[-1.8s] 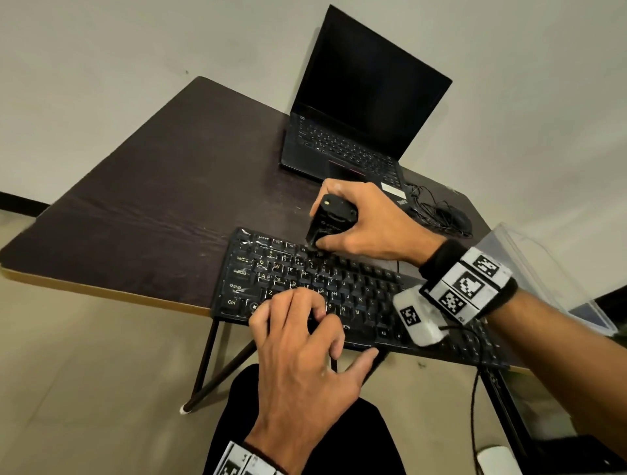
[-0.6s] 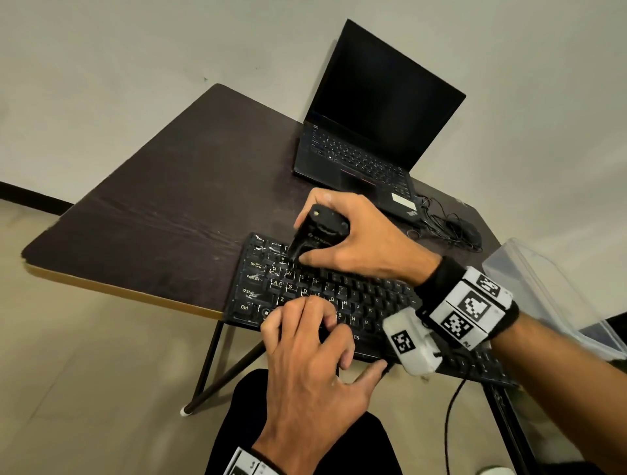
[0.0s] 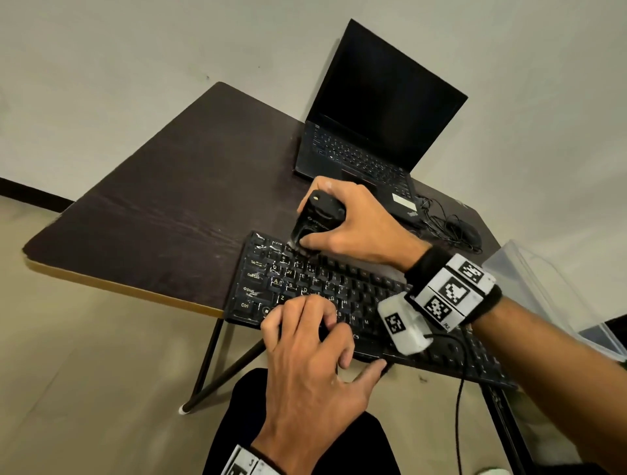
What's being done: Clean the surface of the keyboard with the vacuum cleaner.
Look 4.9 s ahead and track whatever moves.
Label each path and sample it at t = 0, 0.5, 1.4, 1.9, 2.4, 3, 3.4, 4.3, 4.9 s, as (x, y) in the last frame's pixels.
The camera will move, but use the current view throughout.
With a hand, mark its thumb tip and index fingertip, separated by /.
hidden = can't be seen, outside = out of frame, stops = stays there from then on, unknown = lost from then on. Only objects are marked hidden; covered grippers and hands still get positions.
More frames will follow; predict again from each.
small black handheld vacuum cleaner: (318, 217) (311, 216) (295, 213) (285, 208) (277, 201) (287, 215) (316, 217) (279, 225) (313, 228)
right hand: (304, 240)/(310, 218) (295, 241)/(302, 219) (283, 237)/(285, 213) (274, 232)/(279, 210) (265, 228)/(273, 204) (280, 242)/(284, 218) (304, 243)/(307, 220) (266, 248)/(271, 223) (293, 255)/(300, 231)

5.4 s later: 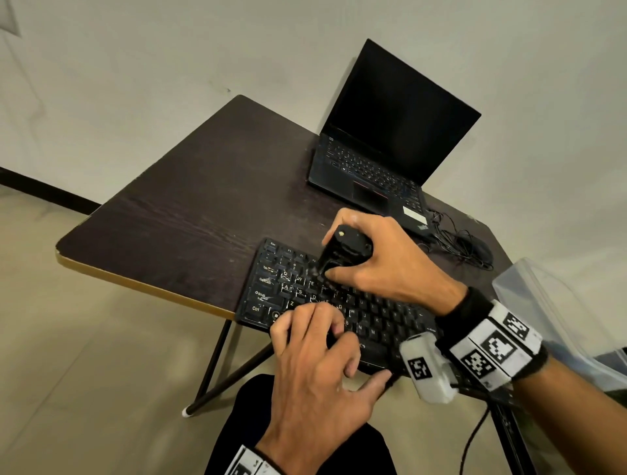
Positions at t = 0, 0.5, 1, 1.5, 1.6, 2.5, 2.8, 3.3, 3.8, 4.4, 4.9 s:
small black handheld vacuum cleaner: (344, 251) (363, 261) (380, 277) (395, 265) (393, 272) (369, 277) (364, 275) (351, 280) (354, 267) (342, 273) (335, 261)
left hand: (389, 380)/(347, 373) (391, 382)/(345, 370) (391, 383)/(346, 359) (352, 370)/(260, 285) (351, 374)/(253, 281) (327, 355)/(240, 293) (322, 357)/(240, 291) (324, 360)/(242, 290) (324, 361)/(242, 292) (331, 355)/(248, 290) (325, 358)/(245, 291)
right hand: (328, 274)/(333, 251) (345, 283)/(352, 262) (363, 296)/(371, 276) (374, 281)/(383, 252) (374, 295)/(379, 275) (351, 299)/(355, 280) (344, 300)/(349, 280) (337, 304)/(341, 284) (339, 290)/(343, 270) (330, 293)/(332, 274) (321, 282)/(326, 263)

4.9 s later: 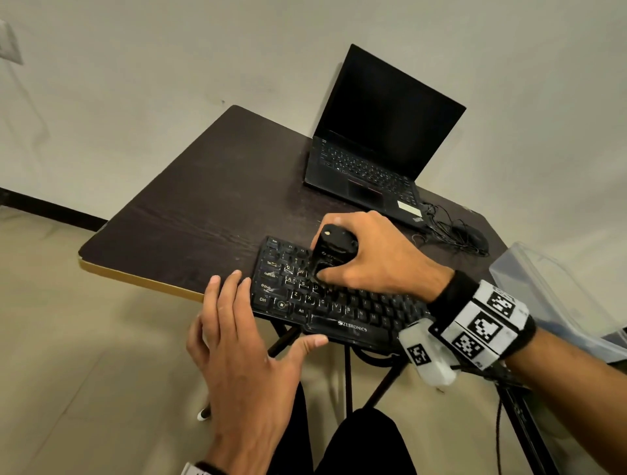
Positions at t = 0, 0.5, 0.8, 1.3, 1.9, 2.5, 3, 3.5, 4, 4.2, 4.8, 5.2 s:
small black handheld vacuum cleaner: (332, 251) (332, 250) (331, 253) (332, 246) (323, 247) (312, 260) (312, 242) (307, 247) (296, 252) (302, 233) (287, 235) (279, 255)
left hand: (328, 340)/(251, 284) (331, 337)/(254, 281) (332, 337)/(256, 283) (332, 335)/(257, 283) (332, 341)/(257, 285) (330, 336)/(260, 286) (326, 334)/(257, 288) (325, 330)/(255, 287) (326, 331)/(257, 288) (325, 332)/(256, 288) (330, 332)/(249, 285) (331, 340)/(227, 286)
right hand: (321, 271)/(325, 253) (318, 273)/(324, 254) (318, 276)/(322, 257) (316, 268)/(321, 250) (306, 273)/(314, 254) (301, 282)/(303, 262) (297, 266)/(301, 246) (293, 274)/(294, 253) (283, 275)/(284, 254) (288, 259)/(290, 239) (273, 259)/(278, 240) (268, 284)/(266, 263)

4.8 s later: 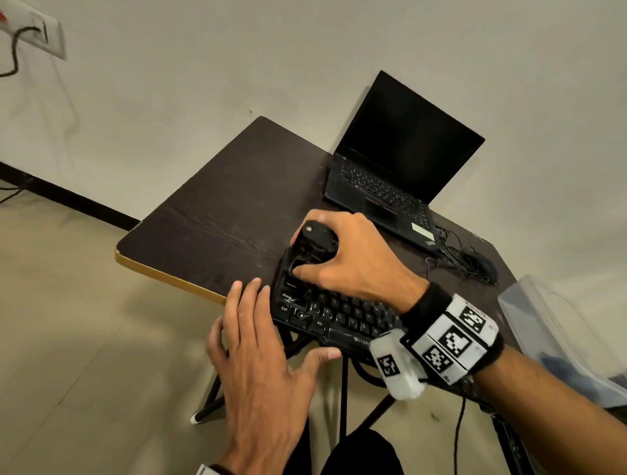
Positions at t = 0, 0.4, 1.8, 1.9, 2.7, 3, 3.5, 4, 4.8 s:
small black handheld vacuum cleaner: (312, 248) (304, 267) (312, 259) (314, 281) (353, 279) (363, 282) (351, 286) (365, 289) (369, 287)
left hand: (347, 347)/(269, 293) (347, 355)/(248, 292) (343, 356)/(258, 312) (344, 356)/(257, 311) (349, 352)/(271, 313) (349, 346)/(272, 313) (344, 353)/(267, 312) (340, 360)/(265, 311) (338, 358)/(261, 310)
right hand: (297, 270)/(303, 253) (291, 294)/(292, 273) (300, 289)/(297, 266) (303, 310)/(295, 284) (335, 299)/(339, 278) (348, 302)/(346, 278) (332, 300)/(338, 292) (351, 303)/(359, 283) (355, 301)/(372, 234)

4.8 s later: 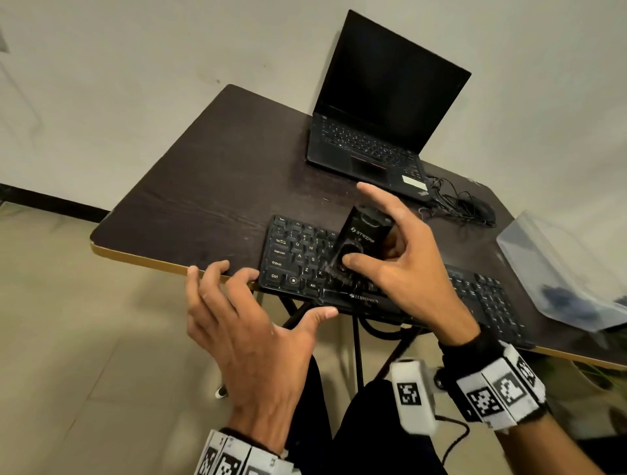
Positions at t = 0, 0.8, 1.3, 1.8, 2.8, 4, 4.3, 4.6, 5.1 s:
small black handheld vacuum cleaner: (359, 243) (372, 228) (371, 238) (386, 258) (398, 259) (438, 272) (418, 271) (368, 269) (360, 263)
left hand: (337, 316)/(254, 281) (338, 314)/(255, 279) (337, 313)/(255, 278) (336, 312)/(254, 275) (331, 308)/(249, 265) (334, 307)/(260, 259) stops
right hand: (347, 258)/(355, 187) (360, 247)/(363, 183) (356, 251)/(361, 190) (371, 269)/(380, 221) (384, 271)/(389, 226) (421, 284)/(432, 244) (404, 283)/(415, 242) (365, 282)/(367, 240) (356, 276)/(350, 234)

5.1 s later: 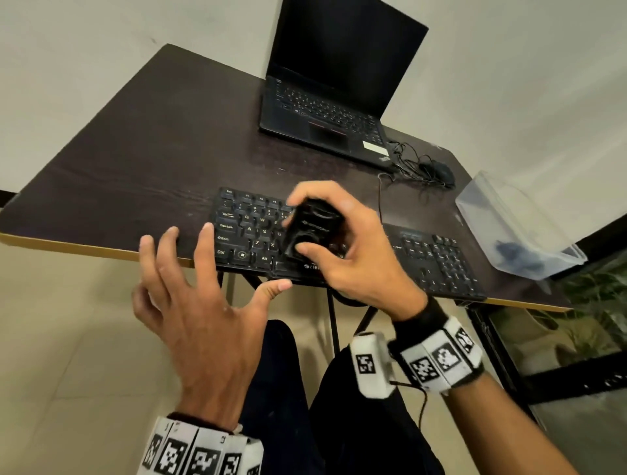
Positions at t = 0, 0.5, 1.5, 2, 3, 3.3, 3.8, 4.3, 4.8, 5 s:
small black handheld vacuum cleaner: (312, 231) (308, 225) (375, 228) (384, 244) (394, 261) (383, 270) (394, 282) (391, 281) (306, 251) (298, 227)
right hand: (310, 246)/(298, 202) (305, 243)/(296, 199) (362, 242)/(370, 199) (365, 260)/(375, 214) (370, 272)/(392, 230) (362, 279)/(387, 240) (369, 287)/(402, 253) (370, 289)/(398, 257) (296, 268)/(303, 222) (291, 251)/(285, 204)

